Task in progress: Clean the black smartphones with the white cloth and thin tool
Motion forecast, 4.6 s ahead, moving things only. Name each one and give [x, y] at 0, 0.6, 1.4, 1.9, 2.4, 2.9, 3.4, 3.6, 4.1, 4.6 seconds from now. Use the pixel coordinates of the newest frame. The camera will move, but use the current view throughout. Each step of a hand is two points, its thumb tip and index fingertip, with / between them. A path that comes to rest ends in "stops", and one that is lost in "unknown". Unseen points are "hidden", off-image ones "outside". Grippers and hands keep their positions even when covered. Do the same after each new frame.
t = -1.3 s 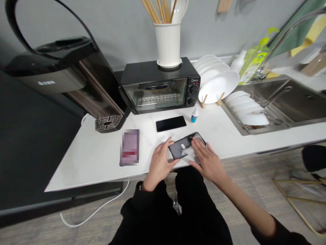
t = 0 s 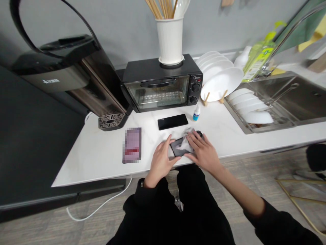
white cloth: [187, 141] [194, 139] [178, 145] [177, 145] [180, 148] [181, 147] [196, 138] [177, 143] [181, 146] [196, 134]
right hand: [183, 157]/[186, 137] [194, 150]/[196, 136] [176, 170]/[176, 146] [176, 174]/[177, 146] [178, 173]/[179, 147] [181, 171]/[182, 147] [185, 160]/[187, 138] [177, 171]/[178, 143] [181, 166]/[181, 142] [183, 155]/[187, 136]

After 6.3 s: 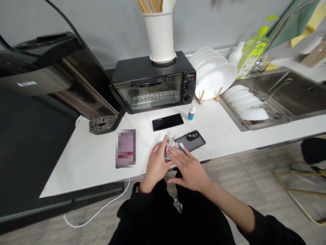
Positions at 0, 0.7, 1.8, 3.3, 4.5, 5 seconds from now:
translucent black phone case: [186, 144] [186, 144] [180, 143] [187, 146] [186, 145] [184, 146]
white cloth: [172, 150] [173, 148] [195, 138] [176, 150] [179, 149] [191, 138]
right hand: [175, 176]/[176, 147] [174, 174]/[175, 145] [200, 142]/[195, 138] [180, 169]/[179, 149] [178, 170]/[176, 151] [178, 161]/[179, 145]

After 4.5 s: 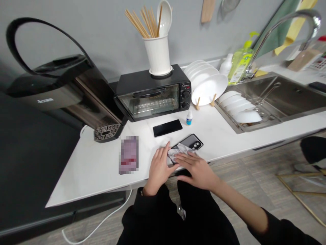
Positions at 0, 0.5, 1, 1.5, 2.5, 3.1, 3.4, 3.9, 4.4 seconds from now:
white cloth: [179, 153] [190, 141] [182, 154] [181, 146] [191, 142] [190, 142] [188, 143] [174, 153] [187, 143]
right hand: [179, 173]/[177, 155] [179, 164]/[179, 149] [177, 173]/[174, 159] [175, 166]/[178, 149] [186, 162]/[186, 148] [184, 159]/[185, 144] [181, 161]/[182, 147] [176, 172]/[175, 153] [177, 166]/[179, 148]

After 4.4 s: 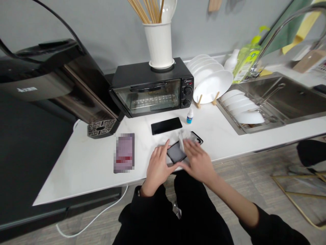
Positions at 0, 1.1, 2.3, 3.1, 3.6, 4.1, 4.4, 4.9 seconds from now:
translucent black phone case: [184, 148] [180, 147] [182, 143] [182, 143] [179, 143] [180, 146] [180, 142] [180, 146]
white cloth: [187, 142] [190, 134] [169, 154] [169, 152] [177, 144] [185, 140] [173, 147] [184, 142]
left hand: [177, 161]/[170, 138] [173, 157]/[168, 144] [165, 158]/[166, 154] [165, 157]/[167, 156] [166, 156]/[168, 155] [167, 155]/[168, 154] [164, 157]/[166, 155] [167, 156]/[169, 153]
right hand: [176, 166]/[178, 147] [193, 138]/[192, 138] [178, 154]/[170, 145] [177, 151]/[170, 145] [181, 145]/[174, 140] [184, 141]/[178, 140] [178, 144]/[174, 144] [184, 140]/[180, 143]

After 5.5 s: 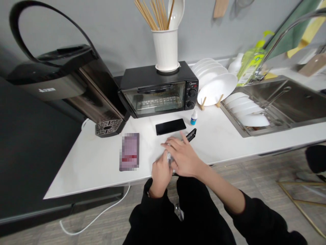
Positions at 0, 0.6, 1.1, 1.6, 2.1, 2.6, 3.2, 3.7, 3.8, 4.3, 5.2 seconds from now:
translucent black phone case: [183, 142] [185, 143] [182, 144] [182, 145] [180, 144] [182, 145] [194, 151] [180, 162] [172, 164] [140, 159] [162, 127]
black smartphone with gray back: [171, 127] [171, 127] [171, 127] [171, 127] [171, 127] [171, 127] [171, 127] [171, 127] [171, 127] [172, 126] [183, 155]
white cloth: [170, 156] [171, 161] [181, 145] [188, 136] [178, 146] [189, 136] [199, 159] [202, 142] [191, 144] [157, 133] [183, 166]
left hand: [167, 159]/[169, 153] [166, 161]/[169, 152] [171, 156]/[171, 154] [171, 155]/[171, 156] [168, 157]/[170, 154] [170, 156]/[171, 155] [191, 164]/[184, 163] [177, 175]/[171, 177] [171, 179]/[165, 180] [143, 175]/[135, 175] [166, 135]/[159, 137]
right hand: [172, 157]/[166, 144] [169, 146]/[171, 150] [184, 133]/[185, 141] [194, 124]/[193, 135] [178, 137]/[175, 142] [192, 130]/[191, 139] [211, 146]/[197, 145] [195, 146]/[189, 140] [188, 146]/[183, 138] [153, 137]/[150, 131] [181, 179]/[170, 161]

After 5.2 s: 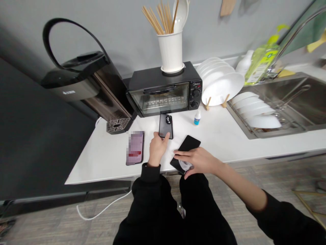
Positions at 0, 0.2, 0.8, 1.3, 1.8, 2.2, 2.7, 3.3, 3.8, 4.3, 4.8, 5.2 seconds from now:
black smartphone with gray back: [185, 153] [186, 153] [184, 151] [188, 148] [188, 150] [190, 150] [191, 149] [190, 147] [191, 148] [192, 146] [188, 147] [190, 148]
white cloth: [185, 164] [193, 164] [213, 149] [204, 141] [193, 139] [176, 156] [177, 155] [180, 153] [179, 152] [179, 152] [199, 139] [203, 143]
left hand: [169, 133]/[163, 135] [170, 138]/[157, 134] [179, 156]/[182, 157] [179, 161]/[176, 144] [182, 165]/[178, 146] [179, 164]/[175, 142] [176, 163]/[175, 141] [178, 161]/[174, 139] [178, 161]/[173, 139] [178, 160]/[173, 138] stops
right hand: [182, 176]/[172, 159] [188, 173]/[183, 154] [206, 148]/[206, 134] [196, 139]/[196, 134] [188, 154]/[188, 142] [183, 173]/[176, 158] [179, 176]/[174, 157] [179, 177]/[177, 156] [177, 173]/[175, 153] [176, 166]/[176, 151] [190, 154]/[191, 139] [195, 158]/[194, 144]

